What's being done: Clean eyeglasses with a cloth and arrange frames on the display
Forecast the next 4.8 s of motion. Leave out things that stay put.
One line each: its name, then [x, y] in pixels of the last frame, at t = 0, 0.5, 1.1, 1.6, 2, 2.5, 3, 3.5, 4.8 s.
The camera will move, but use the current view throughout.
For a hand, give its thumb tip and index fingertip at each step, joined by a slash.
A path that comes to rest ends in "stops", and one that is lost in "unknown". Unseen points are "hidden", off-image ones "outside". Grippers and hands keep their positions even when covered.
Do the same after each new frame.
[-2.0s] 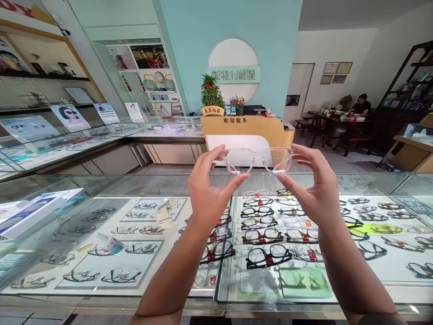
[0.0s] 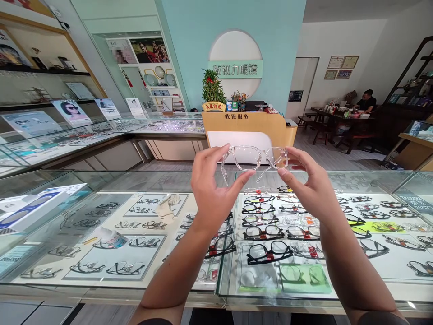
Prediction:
clear eyeglasses with red tag: [257, 158] [258, 155] [260, 154] [254, 148] [247, 149] [252, 153] [252, 155] [252, 154] [255, 164]
left hand: [253, 172]/[234, 146] [250, 169]/[230, 144] [244, 164]/[233, 148] [245, 161]/[229, 141] [241, 160]/[220, 138] [249, 167]/[227, 147] [250, 167]/[227, 151] [247, 164]/[223, 142] [253, 168]/[234, 143]
right hand: [279, 171]/[281, 150] [281, 170]/[284, 146] [281, 166]/[285, 143] [274, 170]/[282, 136] [261, 181]/[280, 139] [277, 167]/[282, 141] [279, 166]/[285, 146] [280, 168]/[285, 148] [288, 172]/[279, 166]

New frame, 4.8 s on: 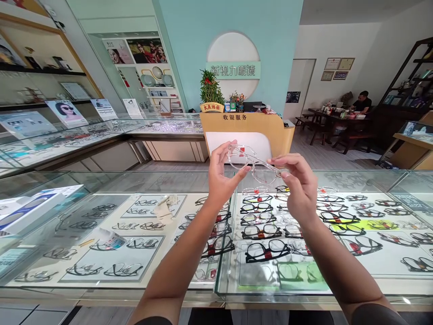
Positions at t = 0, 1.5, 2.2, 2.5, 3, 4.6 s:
clear eyeglasses with red tag: [252, 163] [253, 157] [226, 184] [217, 179] [216, 189] [217, 193]
left hand: [250, 168]/[232, 143] [257, 169]/[256, 170] [221, 188]/[221, 189] [213, 181]/[214, 180] [217, 189]/[215, 185] [238, 273]/[236, 258]
right hand: [283, 171]/[275, 165] [260, 176]/[253, 169] [271, 221]/[277, 229] [308, 268]/[312, 278] [330, 266]/[330, 282] unknown

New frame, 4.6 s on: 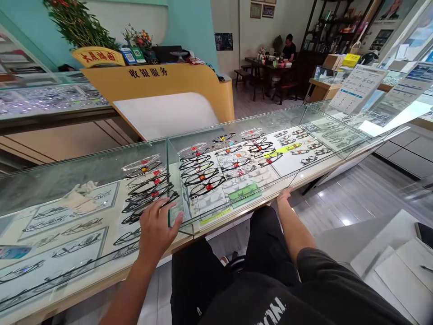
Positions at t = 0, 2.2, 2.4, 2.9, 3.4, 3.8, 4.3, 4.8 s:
black eyeglasses with red tag: [272, 159] [272, 159] [272, 159] [272, 159] [272, 159] [274, 160] [283, 166] [287, 211]
left hand: [181, 213]/[177, 205] [189, 223]/[187, 208] [189, 222]/[187, 207] [190, 222]/[185, 206] [191, 222]/[184, 206] [191, 222]/[184, 205] [191, 222]/[184, 206] [243, 216]/[249, 203]

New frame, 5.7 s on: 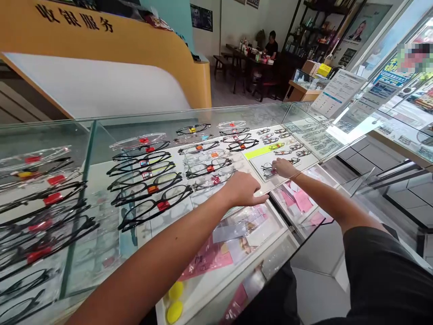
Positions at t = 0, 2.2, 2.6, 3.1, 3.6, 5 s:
bunch of black eyeglasses: [239, 142] [239, 142] [239, 142] [239, 142] [240, 141] [289, 211]
right hand: [273, 172]/[275, 171] [263, 160]/[259, 154] [265, 186]/[265, 186] [269, 168]/[275, 171] [243, 144]/[241, 145] [289, 213]/[291, 216]

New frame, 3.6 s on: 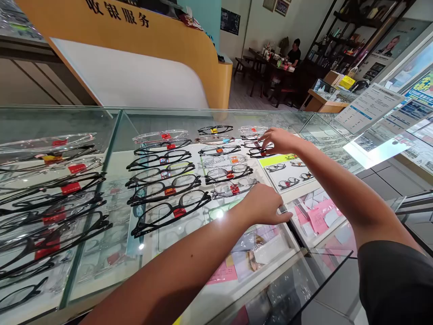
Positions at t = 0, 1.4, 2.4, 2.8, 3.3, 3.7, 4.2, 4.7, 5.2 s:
bunch of black eyeglasses: [260, 148] [314, 239] [276, 158] [273, 160] [272, 160] [272, 159] [271, 157] stops
right hand: [265, 153]/[263, 153] [316, 241]/[317, 244] [277, 160]/[272, 159] [275, 161]/[271, 161] [276, 160]/[272, 160] [272, 160]/[271, 160] [271, 156]/[269, 158] [268, 157]/[269, 156] [268, 154]/[267, 150]

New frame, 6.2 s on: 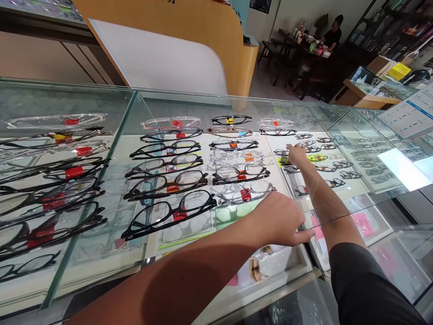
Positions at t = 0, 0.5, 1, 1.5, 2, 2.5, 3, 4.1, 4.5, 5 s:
clear eyeglasses with red tag: [275, 124] [275, 124] [275, 124] [275, 124] [275, 124] [273, 124] [286, 126] [304, 208] [284, 173] [287, 139]
right hand: [289, 153]/[286, 146] [289, 150]/[286, 150] [288, 150]/[285, 148] [282, 211]/[281, 213] [322, 151]/[315, 153] [278, 132]/[278, 131] [285, 134]/[286, 134] [313, 209]/[312, 211] [290, 174]/[286, 172] [289, 147]/[284, 144]

